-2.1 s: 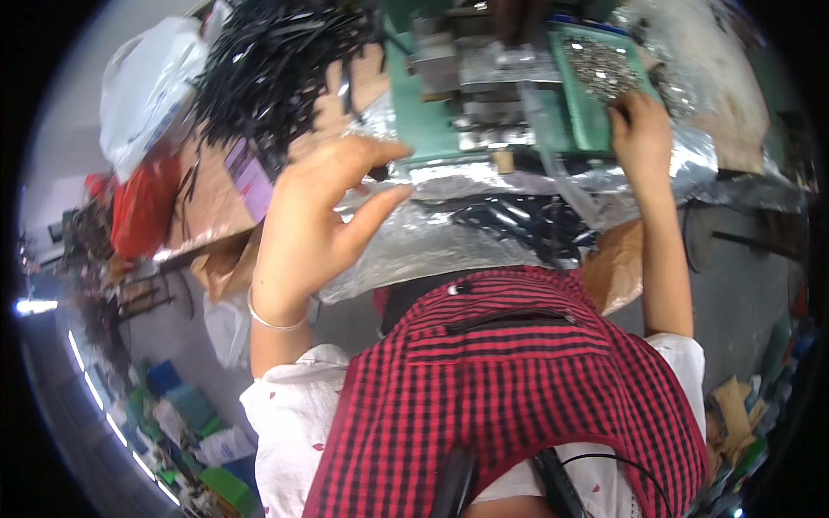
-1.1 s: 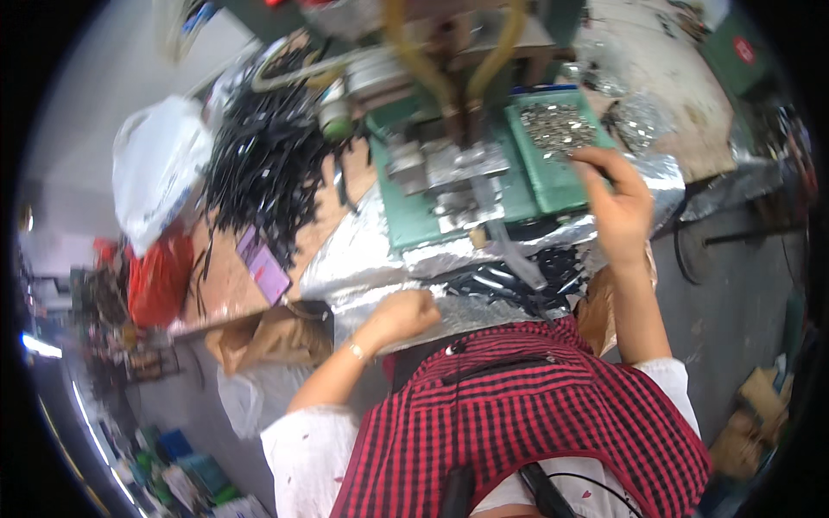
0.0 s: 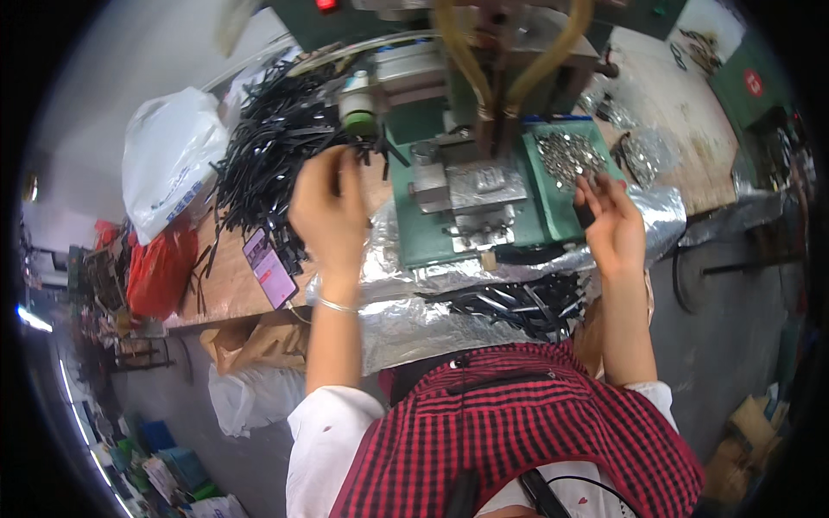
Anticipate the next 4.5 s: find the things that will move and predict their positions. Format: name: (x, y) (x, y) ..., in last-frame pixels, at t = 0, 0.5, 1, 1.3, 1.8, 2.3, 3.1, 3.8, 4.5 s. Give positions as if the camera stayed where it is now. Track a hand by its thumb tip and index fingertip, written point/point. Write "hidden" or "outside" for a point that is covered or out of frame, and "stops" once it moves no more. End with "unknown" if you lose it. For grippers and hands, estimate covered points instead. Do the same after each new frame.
glossy black strap: hidden (331, 216) (499, 248) (497, 254) (517, 238) (517, 238) hidden hidden hidden
glossy black strap: (355, 197) (355, 197) (355, 197) (355, 197) (344, 194) (336, 191) (361, 153) (498, 250) (502, 248)
left hand: (360, 164)/(354, 161) (353, 213)/(347, 211) (510, 240)/(511, 236) (504, 250)/(512, 234) (351, 225)/(363, 204) (344, 202)/(341, 193) (346, 153)/(341, 151) (517, 260)/(508, 259) (326, 180)/(318, 161)
right hand: (604, 178)/(591, 170) (572, 197)/(563, 184) (602, 161)/(597, 148) (572, 201)/(576, 194) (580, 179)/(574, 164) (616, 211)/(617, 202) (486, 182)/(500, 126) (596, 173)/(599, 151) (582, 188)/(585, 179)

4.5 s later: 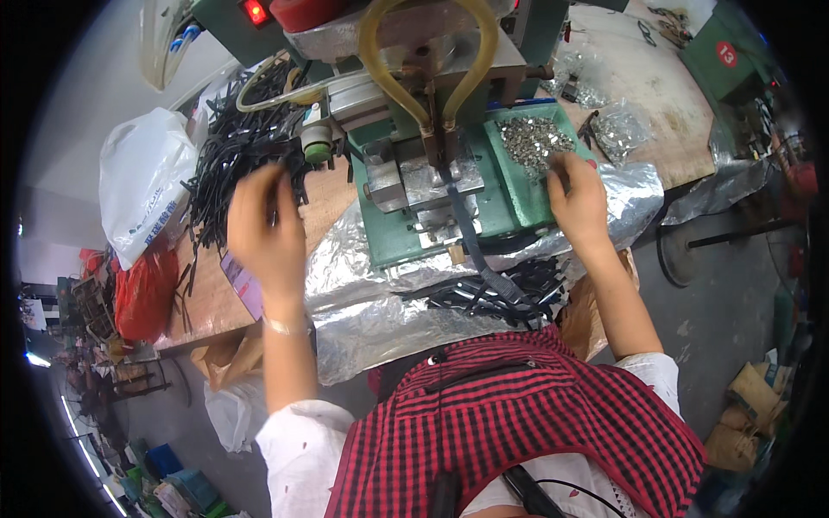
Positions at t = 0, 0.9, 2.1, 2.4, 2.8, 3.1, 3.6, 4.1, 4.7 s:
glossy black strap: hidden (294, 208) (471, 256) (467, 241) (467, 241) (467, 241) (459, 229) hidden hidden
glossy black strap: hidden hidden hidden hidden hidden (306, 199) (311, 198) (459, 240) (496, 228)
left hand: (290, 186)/(281, 168) (302, 197)/(293, 197) (471, 258)/(477, 245) (299, 238)/(285, 227) (301, 173)/(285, 185) (301, 197)/(294, 209) (308, 202)/(304, 195) (473, 233)/(472, 233) (438, 288)/(448, 268)
right hand: (552, 173)/(554, 163) (461, 153)/(462, 133) (542, 187)/(545, 180) (546, 180)/(548, 176) (568, 179)/(568, 170) (553, 178)/(549, 166) (444, 160)/(460, 119) (563, 139)/(574, 109) (546, 180)/(549, 176)

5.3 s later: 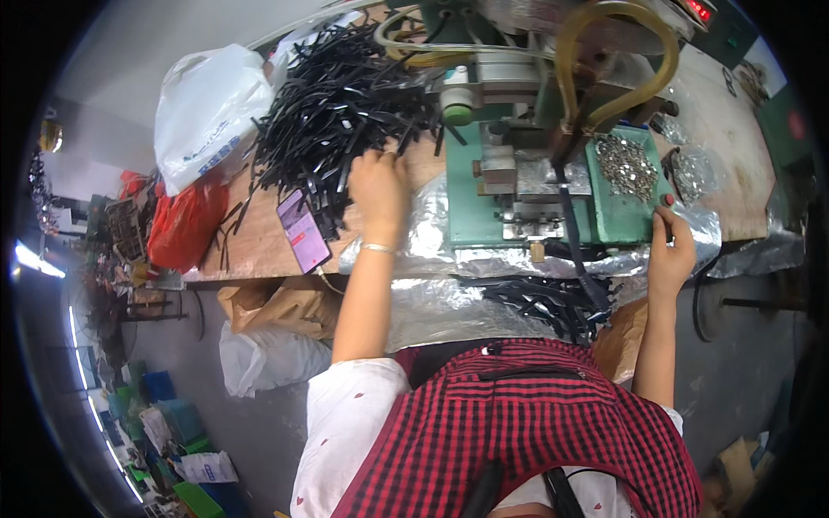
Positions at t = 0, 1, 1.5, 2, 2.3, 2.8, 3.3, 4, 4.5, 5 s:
glossy black strap: hidden hidden hidden hidden hidden (363, 156) (417, 173) (565, 250) (567, 236) (567, 236)
left hand: (400, 163)/(389, 157) (553, 244)/(575, 245) (560, 225)/(585, 230) (424, 225)/(422, 214) (386, 153)/(365, 155) (337, 143)/(345, 133) (394, 170)/(391, 167) (577, 253)/(575, 247) (301, 185)/(299, 174) (393, 183)/(392, 176)
right hand: (657, 216)/(658, 206) (583, 193)/(592, 141) (640, 202)/(642, 187) (644, 203)/(644, 197) (621, 170)/(621, 162) (641, 206)/(638, 192) (559, 156)/(579, 129) (633, 200)/(633, 190) (624, 194)/(626, 189) (649, 204)/(648, 194)

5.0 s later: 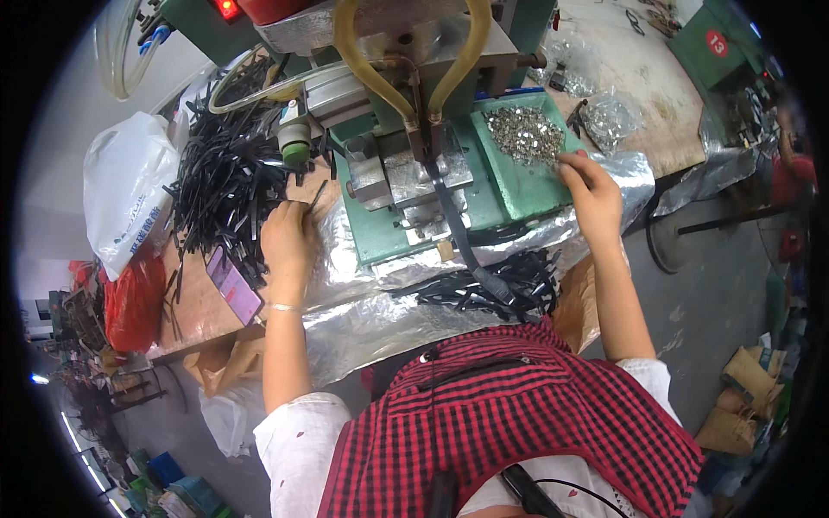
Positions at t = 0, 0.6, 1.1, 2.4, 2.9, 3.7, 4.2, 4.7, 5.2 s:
glossy black strap: (310, 208) (280, 198) (402, 221) (457, 236) (457, 236) (457, 236) hidden hidden hidden
glossy black strap: hidden hidden hidden hidden hidden (259, 188) (272, 205) (377, 190) (454, 239)
left hand: (302, 217)/(300, 210) (268, 195)/(285, 194) (390, 227)/(401, 219) (436, 284)/(435, 254) (272, 198)/(278, 183) (247, 176)/(244, 164) (251, 201)/(243, 196) (376, 203)/(366, 197) (465, 223)/(466, 221)
right hand: (562, 166)/(559, 157) (451, 143)/(451, 127) (491, 164)/(498, 122) (533, 165)/(536, 159) (550, 178)/(550, 170) (552, 158)/(552, 148) (435, 153)/(443, 134) (447, 187)/(459, 113) (560, 171)/(564, 161)

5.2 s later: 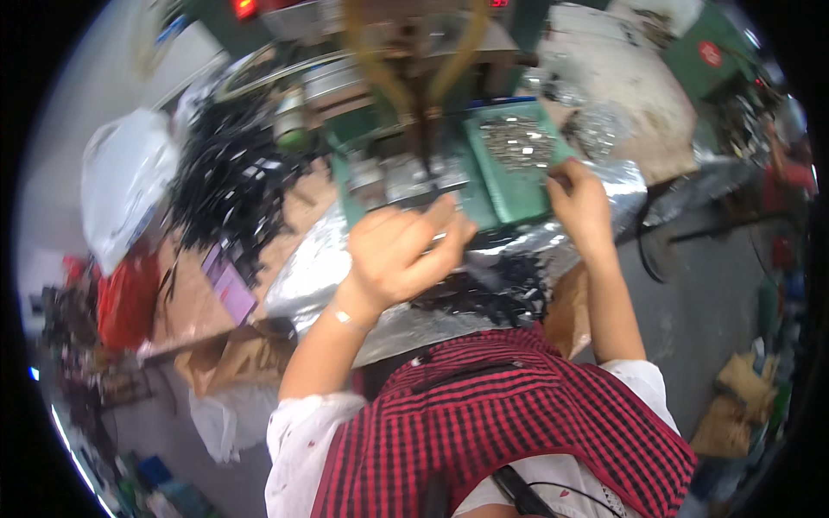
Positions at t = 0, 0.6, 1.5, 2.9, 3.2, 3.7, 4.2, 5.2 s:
glossy black strap: hidden hidden (286, 208) (456, 227) (456, 227) (456, 227) (456, 227) hidden
glossy black strap: hidden hidden hidden hidden hidden (263, 203) (279, 194) (459, 235)
left hand: (461, 224)/(463, 220) (211, 234)/(205, 225) (289, 204)/(293, 215) (427, 281)/(428, 265) (254, 207)/(246, 196) (268, 191)/(262, 197) (260, 190)/(266, 196) (463, 259)/(465, 243)
right hand: (553, 179)/(558, 170) (543, 163)/(544, 153) (442, 153)/(450, 135) (546, 186)/(547, 179) (535, 163)/(534, 155) (559, 189)/(560, 181) (441, 152)/(454, 123) (537, 183)/(542, 177)

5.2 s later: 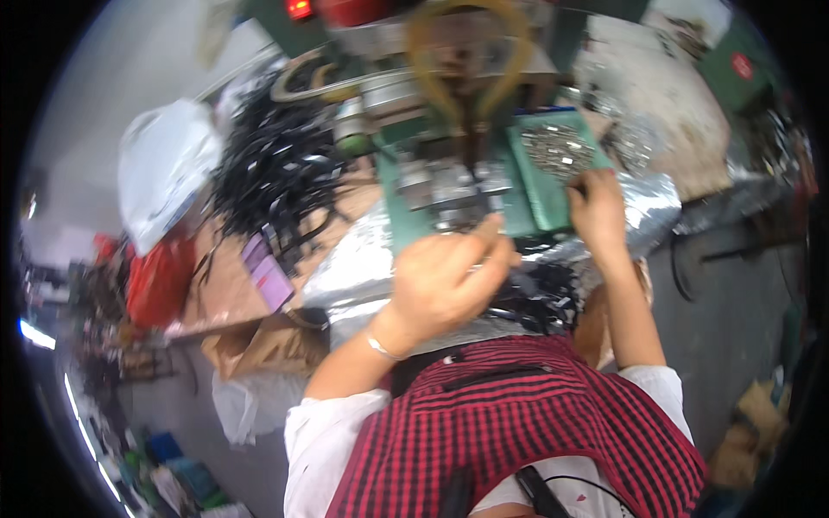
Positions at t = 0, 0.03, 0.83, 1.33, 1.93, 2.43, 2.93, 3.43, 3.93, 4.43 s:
glossy black strap: hidden hidden (328, 206) (339, 205) (482, 238) (490, 242) (484, 238) (484, 238) (478, 228) hidden
glossy black strap: hidden hidden hidden hidden hidden hidden hidden (306, 170) (330, 187) (488, 234)
left hand: (498, 263)/(501, 247) (496, 269)/(503, 248) (334, 202)/(330, 194) (343, 193)/(346, 203) (502, 244)/(502, 236) (491, 255)/(500, 238) (291, 210)/(289, 207) (313, 172)/(306, 159) (306, 188)/(318, 189) (504, 243)/(498, 238)
right hand: (572, 191)/(576, 185) (573, 189)/(576, 185) (602, 194)/(602, 185) (480, 165)/(496, 132) (550, 151)/(560, 104) (566, 182)/(573, 178) (563, 164)/(566, 157) (543, 169)/(542, 156) (472, 162)/(493, 132) (570, 193)/(564, 172)

